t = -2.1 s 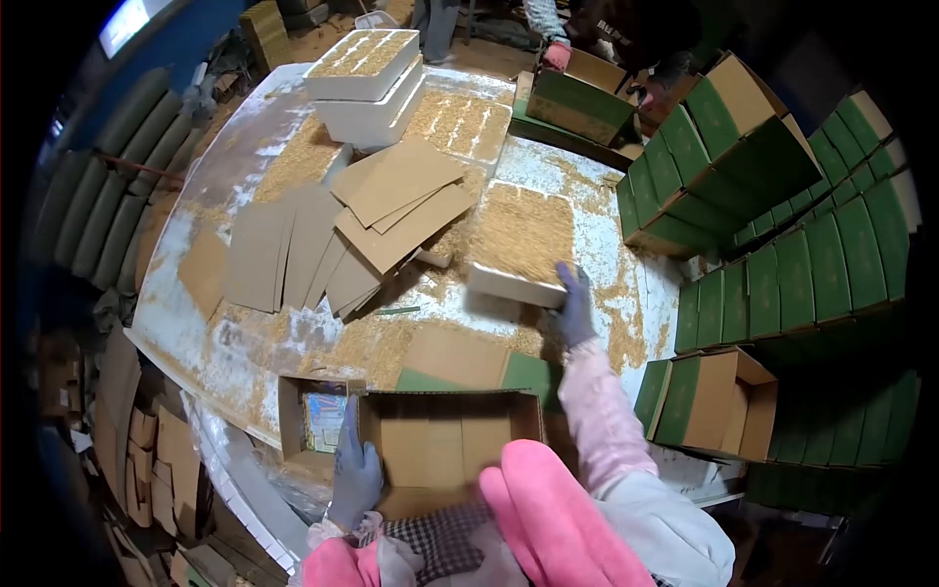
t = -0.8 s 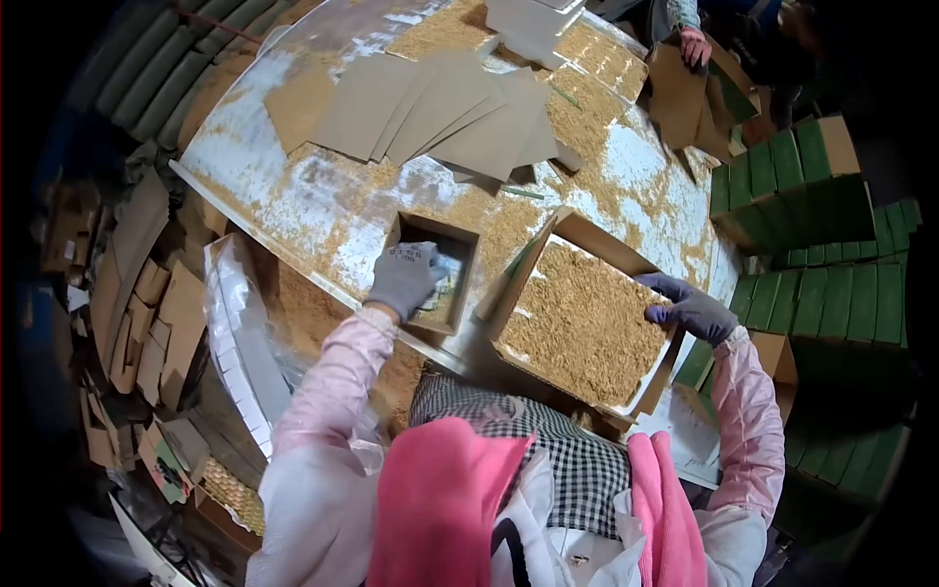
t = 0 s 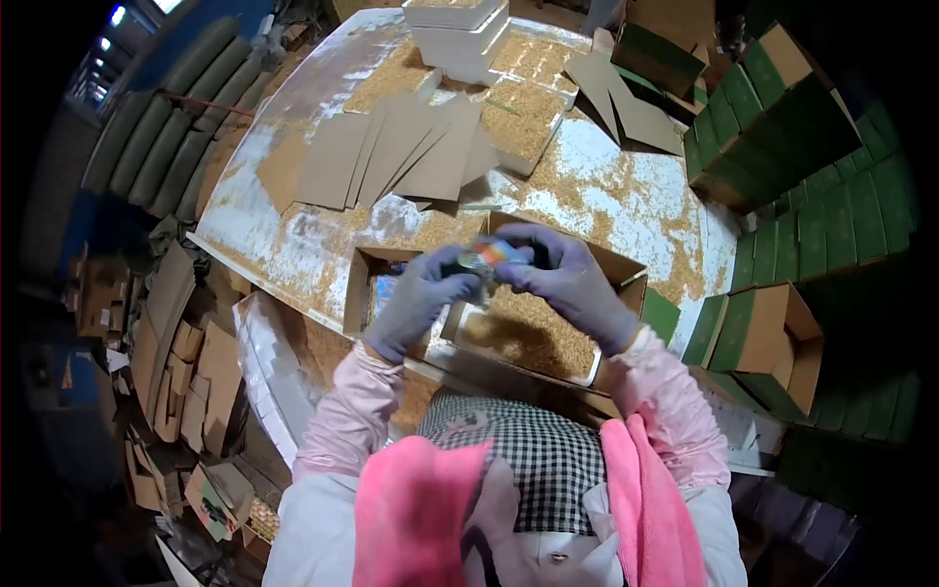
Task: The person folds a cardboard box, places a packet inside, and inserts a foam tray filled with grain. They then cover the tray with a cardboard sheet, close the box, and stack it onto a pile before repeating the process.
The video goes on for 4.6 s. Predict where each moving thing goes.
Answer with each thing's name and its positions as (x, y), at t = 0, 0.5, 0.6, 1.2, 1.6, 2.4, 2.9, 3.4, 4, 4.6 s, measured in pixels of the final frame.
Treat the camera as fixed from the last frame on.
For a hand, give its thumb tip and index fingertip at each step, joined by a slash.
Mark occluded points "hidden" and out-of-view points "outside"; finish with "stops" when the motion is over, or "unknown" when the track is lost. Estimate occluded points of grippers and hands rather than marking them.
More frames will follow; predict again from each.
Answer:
green and brown cardboard box: (540, 316) (540, 316) (540, 316) (540, 316) (526, 312) (514, 308) (764, 295) (789, 344) stops
green and brown cardboard box: (656, 316) (656, 316) (656, 316) (656, 316) (656, 316) (656, 316) (656, 316) (656, 316) (656, 316) (563, 305)
brown cardboard sheet: (443, 154) (443, 154) (444, 158) (532, 251) (546, 313) (553, 318) (791, 315) (791, 355) (804, 361) hidden
small colorful packet: (491, 258) (475, 286) (473, 290) hidden hidden hidden hidden hidden hidden hidden
left hand: (468, 275)/(479, 256) (465, 285)/(467, 279) (462, 287)/(467, 282) (513, 361)/(510, 341) (497, 338)/(509, 306) (502, 300)/(502, 283) (765, 305)/(761, 275) (788, 345)/(770, 297) (776, 350)/(760, 312) (467, 343)/(456, 293)
right hand: (513, 263)/(510, 242) (444, 179)/(459, 194) (441, 191)/(455, 196) (612, 323)/(592, 299) (569, 382)/(575, 374) (584, 333)/(615, 315) (799, 416)/(802, 402) (784, 425)/(781, 407) (784, 432)/(787, 425) (617, 405)/(657, 369)

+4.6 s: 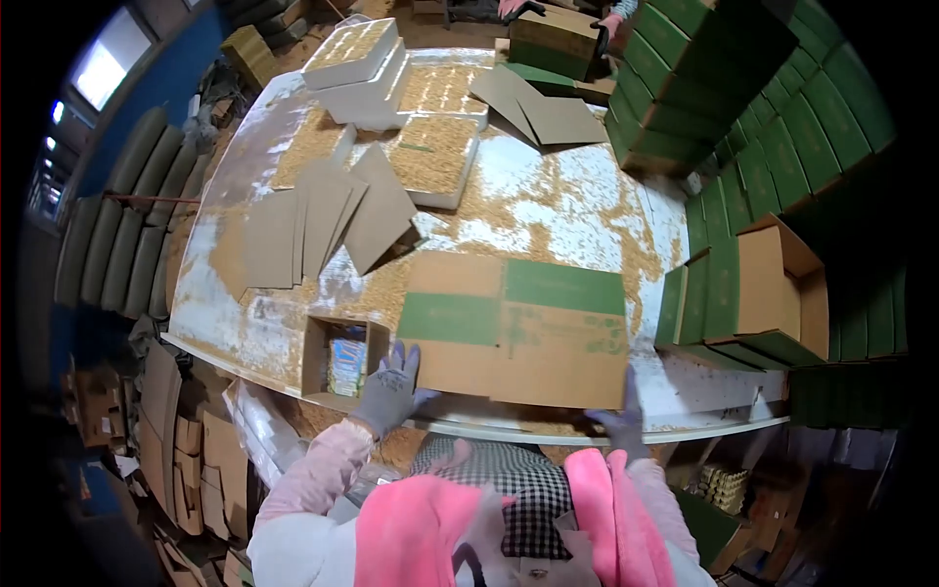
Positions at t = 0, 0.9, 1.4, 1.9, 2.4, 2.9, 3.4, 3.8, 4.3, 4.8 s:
green and brown cardboard box: (511, 330) (492, 338) (465, 296) (445, 344) (416, 308) (459, 327) (454, 342) (474, 322) (476, 338) (476, 338)
foam tray filled with grain: (431, 157) (431, 157) (431, 157) (431, 157) (431, 151) (525, 175) (454, 339) (465, 333) (455, 337) (455, 337)
brown cardboard sheet: (379, 210) (379, 210) (379, 210) (379, 210) (379, 210) (379, 210) (379, 210) (380, 220) (361, 210) (556, 204)
left hand: (429, 390)/(407, 345) (481, 351)/(494, 320) (416, 327)/(414, 284) (376, 337)/(361, 294) (378, 324)/(369, 280) (388, 301)/(377, 259) (399, 286)/(401, 250) (389, 270)/(366, 226) (332, 231)/(338, 207) (351, 373)/(339, 361)
right hand: (591, 412)/(623, 365) (609, 346)/(631, 312) (559, 348)/(562, 309) (421, 199)/(432, 190) (450, 180)/(455, 181) (608, 181)/(591, 185) (541, 291)/(538, 278) (524, 297)/(516, 283) (490, 289)/(507, 255) (582, 282)/(592, 262)

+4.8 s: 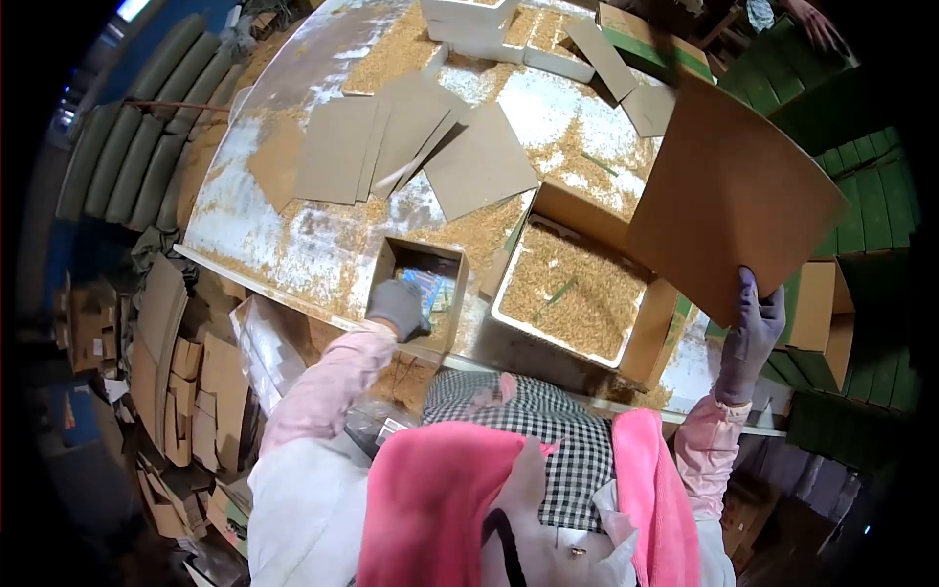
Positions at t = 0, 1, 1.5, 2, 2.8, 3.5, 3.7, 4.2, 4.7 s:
green and brown cardboard box: (575, 293) (585, 294) (576, 293) (766, 211) (841, 319) stops
green and brown cardboard box: (672, 330) (672, 330) (672, 330) (672, 330) (624, 286) (662, 284) (647, 286) (638, 302) (592, 259)
brown cardboard sheet: (731, 198) (598, 289) (594, 302) (778, 253) (855, 334) stops
left hand: (423, 309)/(409, 295) (541, 302)/(553, 292) (555, 281)/(545, 247) (719, 204)/(720, 205) (515, 318)/(524, 263) (625, 291)/(633, 227) (622, 258)/(652, 205) (630, 284)/(633, 242) (522, 191)/(508, 168)
right hand: (743, 274)/(748, 258) (575, 352)/(573, 326) (615, 316)/(649, 292) (838, 367)/(838, 352) (621, 377)/(664, 355) (711, 230)/(733, 222) (661, 267)/(706, 235) (692, 293)/(705, 265) (523, 295)/(520, 261)

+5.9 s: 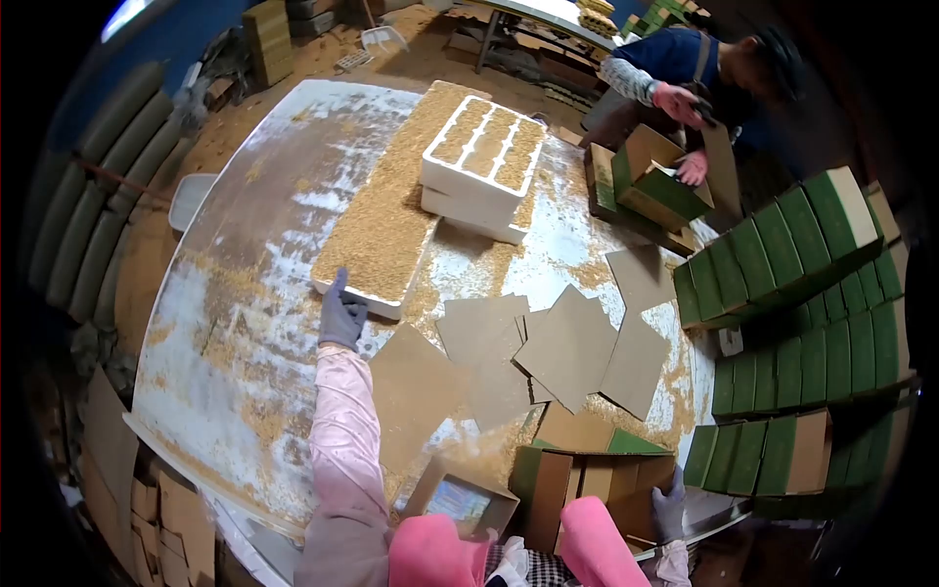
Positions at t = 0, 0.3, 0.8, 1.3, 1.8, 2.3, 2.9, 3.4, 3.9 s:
green and brown cardboard box: (599, 496) (598, 500) (610, 517) (600, 509) (598, 503) (598, 503) (592, 522) (575, 487) (632, 495)
foam tray filled with grain: (374, 249) (372, 252) (616, 437) (595, 506) (577, 497) (577, 497) hidden hidden hidden
brown cardboard sheet: (634, 364) (634, 364) (634, 364) (634, 364) (630, 365) (623, 372) (610, 519) (583, 497) (644, 505)
left hand: (342, 276)/(344, 288) (352, 263)/(324, 275) (576, 488)/(574, 461) (600, 521)/(577, 490) (549, 531)/(543, 523) (455, 516)/(442, 508) (608, 547)/(613, 531) (562, 515)/(545, 483) (616, 524)/(614, 488)
right hand: (656, 490)/(673, 464) (663, 479)/(661, 474) (654, 483)/(652, 469) (646, 494)/(650, 486) (623, 393)/(660, 381) (626, 407)/(645, 403) (609, 552)/(598, 544) (612, 518)/(630, 482) (698, 526)/(687, 497)

